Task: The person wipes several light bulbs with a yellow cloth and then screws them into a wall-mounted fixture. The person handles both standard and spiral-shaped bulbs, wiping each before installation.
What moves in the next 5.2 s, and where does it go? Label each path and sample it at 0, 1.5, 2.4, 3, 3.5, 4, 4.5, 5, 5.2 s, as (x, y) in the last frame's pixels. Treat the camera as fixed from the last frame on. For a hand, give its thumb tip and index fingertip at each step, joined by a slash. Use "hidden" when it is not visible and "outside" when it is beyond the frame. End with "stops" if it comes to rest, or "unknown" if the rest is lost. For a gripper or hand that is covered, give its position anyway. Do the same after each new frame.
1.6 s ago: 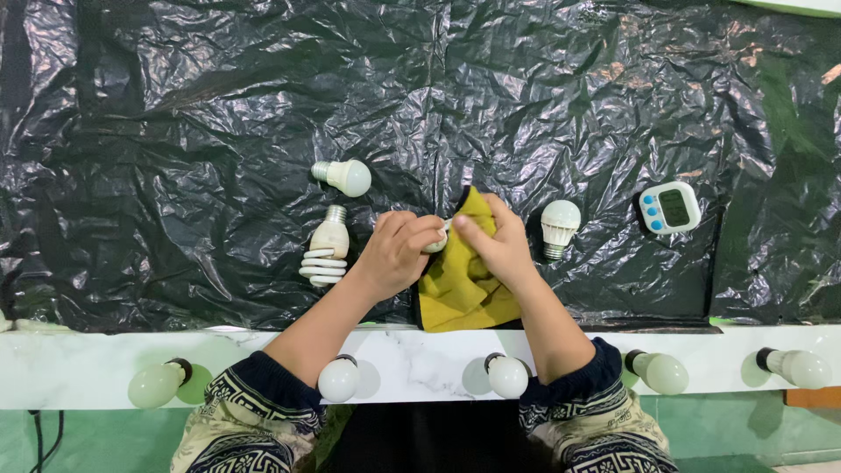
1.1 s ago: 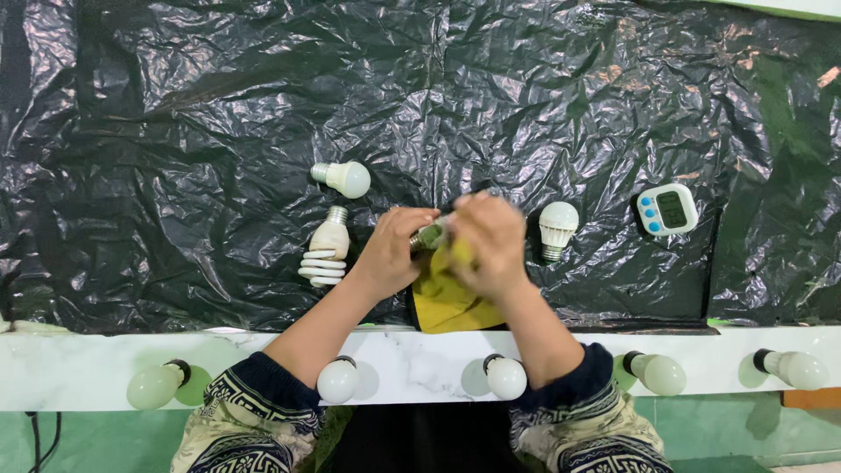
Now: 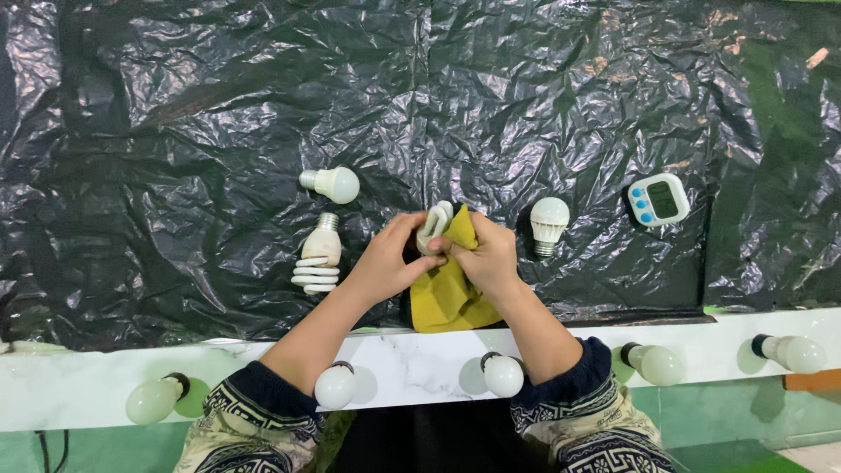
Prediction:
yellow cloth: (451, 282) (482, 275) (476, 275) (466, 277) (472, 285) (464, 283) (459, 276) (458, 296) (461, 293)
U-tube fluorescent bulb: (435, 229) (399, 194) stops
round LED bulb with ribbed neck: (548, 223) (426, 219) (425, 254) (425, 257) (425, 260) (430, 248) (429, 225) (416, 243) (425, 231)
left hand: (437, 261)/(429, 215) (433, 247)/(418, 199) (435, 268)/(439, 227) (433, 267)/(434, 229) (431, 269)/(433, 239) (437, 267)/(435, 240) (421, 251)/(427, 203) (402, 262)/(433, 220) (427, 254)/(415, 204)
right hand: (437, 238)/(451, 221) (447, 228)/(449, 198) (437, 251)/(437, 224) (415, 275)/(411, 250) (444, 240)/(439, 239) (470, 215)/(454, 225) (444, 237)/(463, 198) (416, 272)/(422, 236) (430, 264)/(447, 238)

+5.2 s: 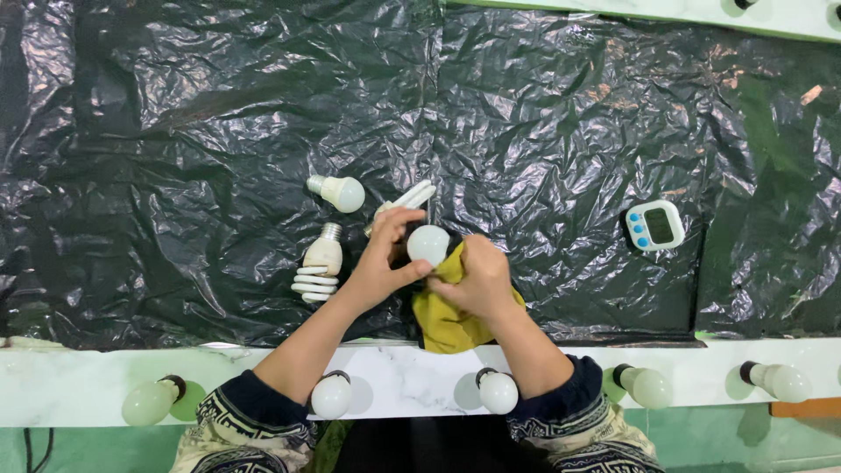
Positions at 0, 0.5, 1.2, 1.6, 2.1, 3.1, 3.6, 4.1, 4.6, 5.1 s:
yellow cloth: (457, 305) (457, 309) (449, 289) (445, 285) (465, 303) stops
round LED bulb with ribbed neck: (428, 246) (427, 260) (427, 231) (432, 211) (576, 72) outside stops
left hand: (429, 268)/(420, 218) (420, 282)/(434, 239) (426, 259)/(412, 211) (444, 233)/(420, 196) (592, 97)/(570, 39) outside (615, 4)/outside (620, 9)/outside (624, 11)/outside (625, 13)/outside
right hand: (431, 277)/(449, 253) (437, 292)/(434, 273) (456, 243)/(459, 227) (469, 237)/(474, 213) (567, 111)/(592, 59) outside (639, 11)/outside (638, 16)/outside stops

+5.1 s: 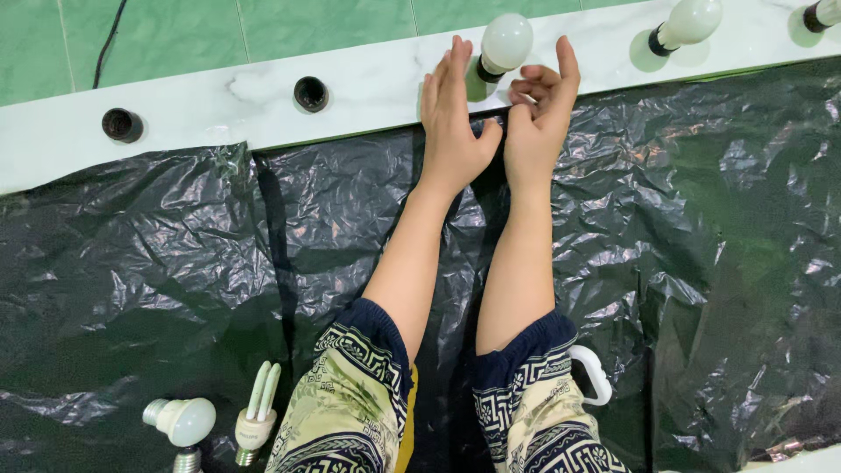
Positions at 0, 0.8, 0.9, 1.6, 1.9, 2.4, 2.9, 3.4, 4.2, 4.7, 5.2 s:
small round LED bulb: (181, 419) (181, 419) (181, 419) (181, 419) (181, 419) (181, 419) (181, 419) (181, 419) (194, 416) (201, 415) (271, 203)
left hand: (487, 120)/(454, 42) (485, 119)/(453, 39) (485, 120)/(456, 38) (486, 118)/(453, 35) (487, 117)/(451, 36) (485, 119)/(446, 43) (484, 129)/(434, 44) (482, 138)/(432, 45) (269, 370)/(249, 329) (174, 468)/(190, 423) (265, 257)/(214, 208)
right hand: (519, 105)/(563, 42) (519, 106)/(559, 43) (518, 107)/(558, 42) (519, 106)/(560, 42) (520, 109)/(561, 45) (521, 102)/(554, 45) (513, 111)/(546, 44) (510, 113)/(540, 48) (508, 128)/(494, 95) (403, 220)/(328, 202) (338, 177)/(305, 145)

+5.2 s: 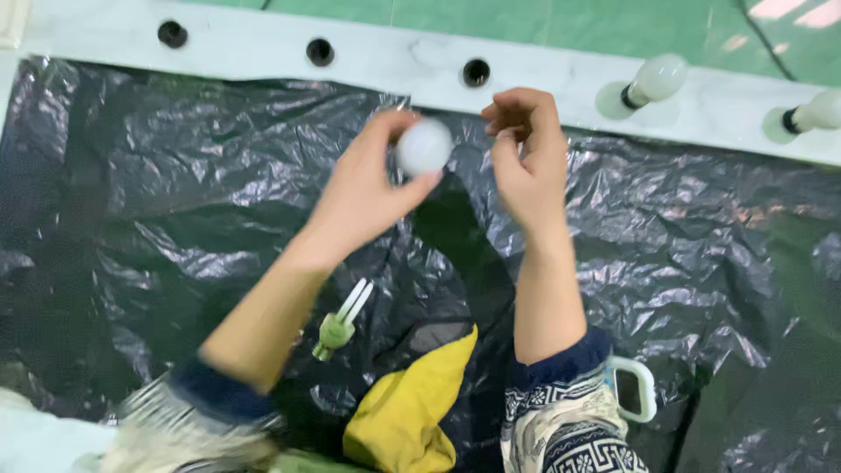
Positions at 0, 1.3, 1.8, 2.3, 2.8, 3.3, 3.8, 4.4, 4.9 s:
small round LED bulb: (423, 147) (482, 46) (477, 50) (480, 55) (481, 42) (481, 62) (484, 56) (481, 51) (478, 48)
left hand: (425, 182)/(404, 130) (460, 94)/(453, 34) (463, 89)/(460, 33) (462, 93)/(445, 29) (461, 94)/(442, 27) (465, 93)/(464, 36) (459, 71)/(458, 44) (476, 69)/(461, 45) (455, 66)/(451, 36)
right hand: (508, 137)/(500, 102) (493, 113)/(511, 52) (495, 110)/(502, 61) (493, 110)/(510, 47) (492, 114)/(521, 43) (491, 102)/(508, 44) (496, 83)/(508, 50) (501, 82)/(508, 44) (500, 98)/(506, 49)

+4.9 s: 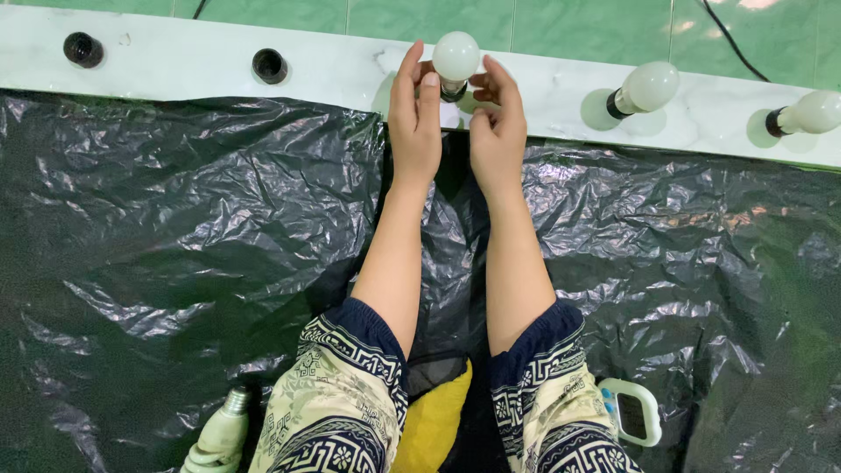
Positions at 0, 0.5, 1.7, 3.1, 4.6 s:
left hand: (430, 81)/(423, 47) (424, 80)/(423, 49) (423, 87)/(410, 51) (420, 90)/(403, 47) (422, 91)/(414, 58)
right hand: (481, 113)/(485, 60) (480, 107)/(486, 75) (482, 113)/(503, 51) (480, 123)/(515, 53) (490, 114)/(514, 53)

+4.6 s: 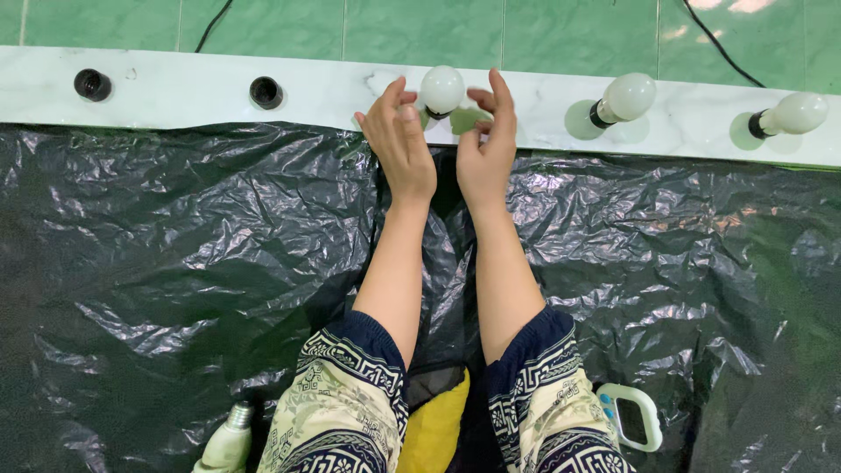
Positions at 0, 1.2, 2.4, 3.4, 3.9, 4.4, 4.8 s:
U-tube fluorescent bulb: hidden hidden hidden (256, 434) (276, 387) (263, 66) (256, 64)
left hand: (409, 111)/(401, 80) (425, 111)/(420, 89) (436, 139)/(420, 86) (86, 248)/(101, 212) (190, 210)/(207, 188) (205, 113)/(208, 92) (229, 119)/(214, 84)
right hand: (476, 129)/(495, 71) (465, 132)/(471, 77) (459, 149)/(463, 81) outside/(213, 457) (263, 421)/(273, 376) (252, 93)/(283, 50) (267, 95)/(273, 46)

